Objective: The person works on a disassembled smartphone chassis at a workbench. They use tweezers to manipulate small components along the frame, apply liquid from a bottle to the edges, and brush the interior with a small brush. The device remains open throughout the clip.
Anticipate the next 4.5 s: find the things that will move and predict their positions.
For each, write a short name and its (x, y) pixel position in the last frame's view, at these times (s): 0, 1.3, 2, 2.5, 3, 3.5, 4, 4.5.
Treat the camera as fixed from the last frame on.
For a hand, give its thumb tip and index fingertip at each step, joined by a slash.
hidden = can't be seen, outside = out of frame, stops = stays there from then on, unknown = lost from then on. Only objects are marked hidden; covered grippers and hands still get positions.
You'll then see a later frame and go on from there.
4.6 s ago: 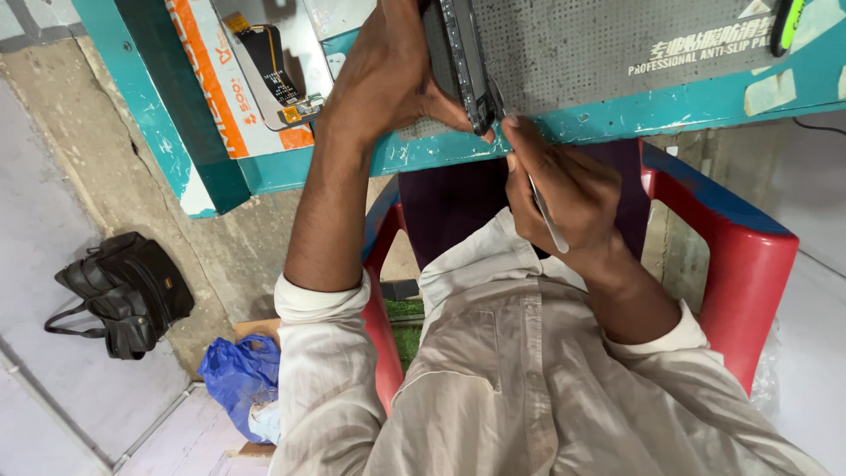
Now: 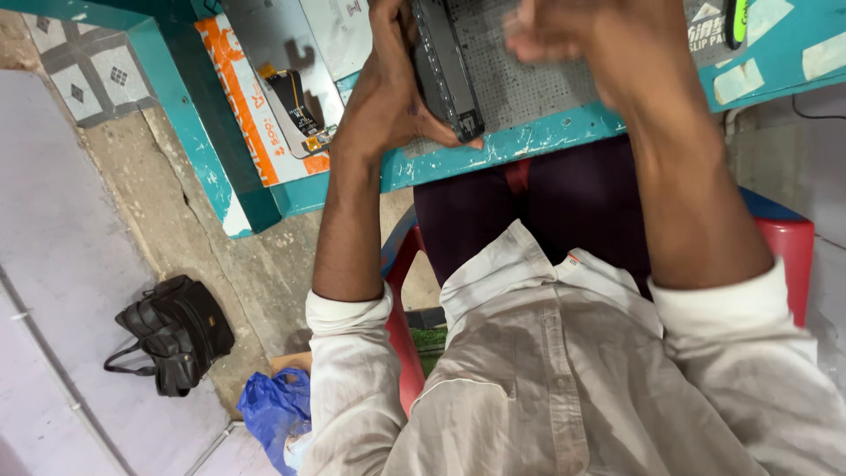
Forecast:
black smartphone chassis: (447, 66) (444, 78) (441, 94) (446, 99) (447, 97) (384, 100) (384, 140) (400, 177)
metal tweezers: hidden (593, 102) (599, 111) (602, 113) (606, 119) (551, 46) stops
green and black toothbrush: (736, 20) hidden hidden hidden hidden hidden hidden (591, 219)
left hand: (475, 144)/outside (470, 138)/(402, 8) (462, 152)/(401, 36) (469, 147)/(425, 65) (466, 149)/(425, 60) (479, 155)/(311, 88) (480, 217)/(304, 136) (473, 249)/(305, 160)

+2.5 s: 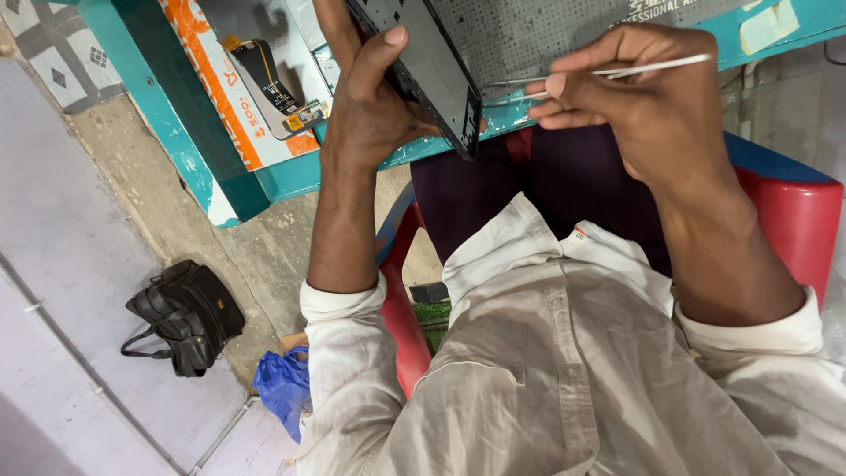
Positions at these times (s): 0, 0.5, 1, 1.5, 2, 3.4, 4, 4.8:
black smartphone chassis: (431, 69) (432, 67) (355, 74) (355, 118) (370, 160) (400, 145) (402, 154) (406, 165)
metal tweezers: (598, 75) (601, 82) outside stops
green and black toothbrush: hidden hidden hidden hidden (585, 198) (556, 217) (556, 232) (528, 222)
left hand: (461, 121)/(402, 31) (458, 123)/(402, 26) (466, 130)/(269, 63) (468, 198)/(261, 119) (459, 234)/(257, 146) (448, 203)/(336, 195) (452, 213)/(342, 214) (465, 248)/(363, 234)
right hand: (561, 69)/(560, 65) (565, 64)/(569, 67) outside unknown

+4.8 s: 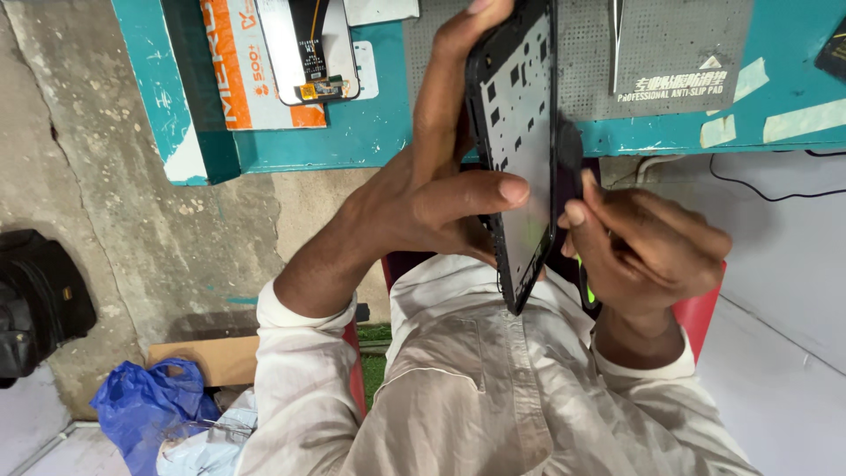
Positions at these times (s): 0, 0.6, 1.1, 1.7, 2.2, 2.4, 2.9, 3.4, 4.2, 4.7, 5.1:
black smartphone chassis: (518, 145) (501, 145) (529, 165) (512, 168) (501, 202) (486, 198) (493, 174) (482, 148) (489, 159) (500, 152) (503, 149)
green and black toothbrush: (579, 225) (616, 191) (612, 112) (634, 147) (621, 59) (674, 27) (593, 229) (666, 215) (661, 218) (659, 212) (652, 213)
left hand: (515, 241)/(516, 191) (532, 270)/(484, 142) (522, 282)/(527, 164) (514, 294)/(511, 141) (483, 325)/(479, 137) (492, 321)/(475, 142) (492, 311)/(470, 139) (526, 257)/(449, 160) (510, 252)/(469, 183) (502, 255)/(482, 172) (505, 258)/(497, 170)
right hand: (573, 189)/(588, 183) (632, 152)/(637, 136) (619, 53)/(620, 50) (622, 79)/(641, 59) (668, 63)/(661, 48) (703, 28)/(675, 12) (646, 177)/(628, 171) (639, 231)/(617, 181) (570, 232)/(571, 221) (570, 224)/(569, 213) (567, 224)/(565, 208)

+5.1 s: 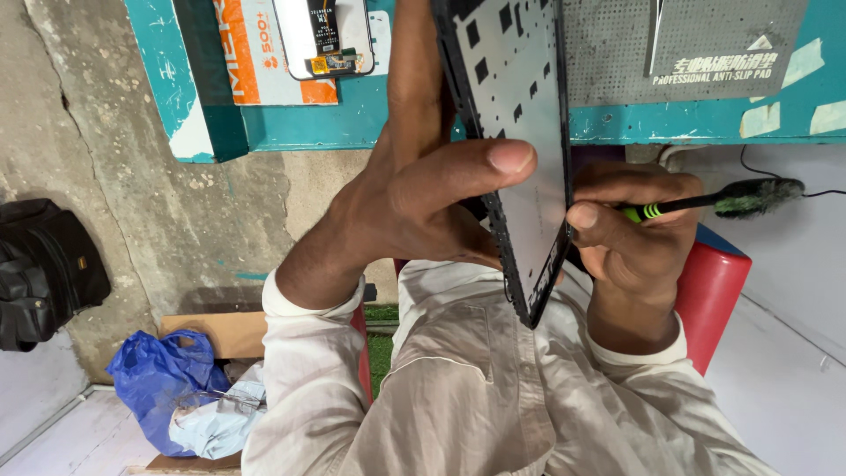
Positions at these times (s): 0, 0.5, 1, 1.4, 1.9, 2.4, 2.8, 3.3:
black smartphone chassis: (518, 132) (520, 132) (522, 127) (508, 136) (502, 143) (505, 144) (515, 133) (520, 38)
green and black toothbrush: (671, 206) (668, 206) (669, 204) (669, 209) (654, 222) (654, 222) (651, 213) (716, 122)
left hand: (513, 248)/(511, 156) (512, 250)/(519, 161) (515, 252)/(517, 146) (523, 243)/(481, 116) (562, 280)/(478, 131) (560, 282)/(488, 144) (548, 268)/(525, 96) (517, 139)/outside
right hand: (580, 213)/(578, 197) (577, 213)/(577, 196) (576, 210)/(574, 202) (574, 223)/(577, 208) (568, 232)/(569, 214) (567, 231)/(569, 214) (567, 211)/(567, 197) (671, 106)/(687, 75)

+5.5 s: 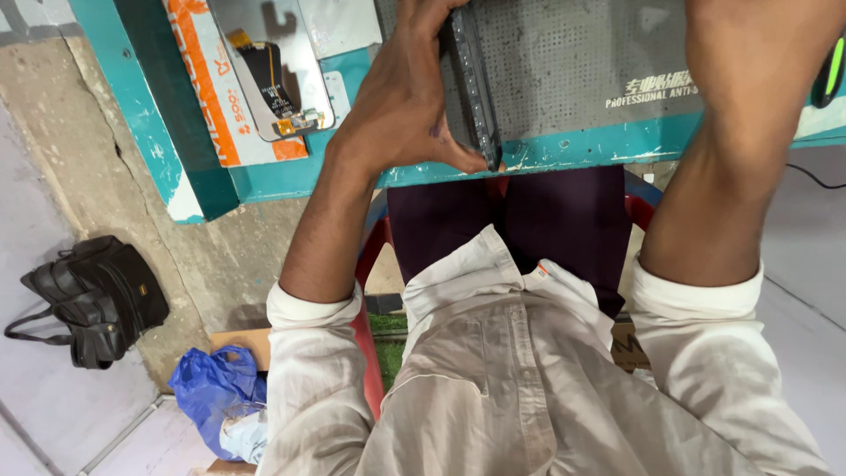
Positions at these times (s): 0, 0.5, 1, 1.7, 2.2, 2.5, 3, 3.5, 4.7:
black smartphone chassis: (472, 82) (474, 74) (475, 59) (471, 61) (472, 67) (460, 74) (450, 68) (453, 71) (457, 67)
metal tweezers: hidden hidden hidden hidden hidden (543, 63) (555, 100) (552, 97) (592, 92)
left hand: (485, 166)/outside (488, 157)/outside (492, 159)/outside (488, 153)/outside (496, 152)/outside (483, 146)/outside (468, 134)/(424, 1) (469, 133)/outside (469, 128)/(441, 7)

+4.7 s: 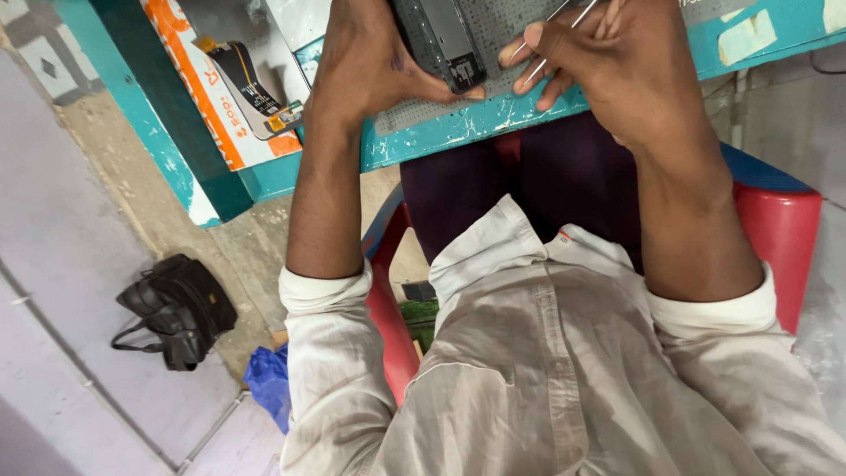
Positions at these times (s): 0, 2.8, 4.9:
black smartphone chassis: (439, 40) (416, 5) (404, 31)
metal tweezers: (555, 34) hidden (515, 17)
left hand: (464, 101)/outside (457, 118)/outside (443, 105)/outside
right hand: (533, 27)/(529, 34) outside (487, 29)/(496, 25)

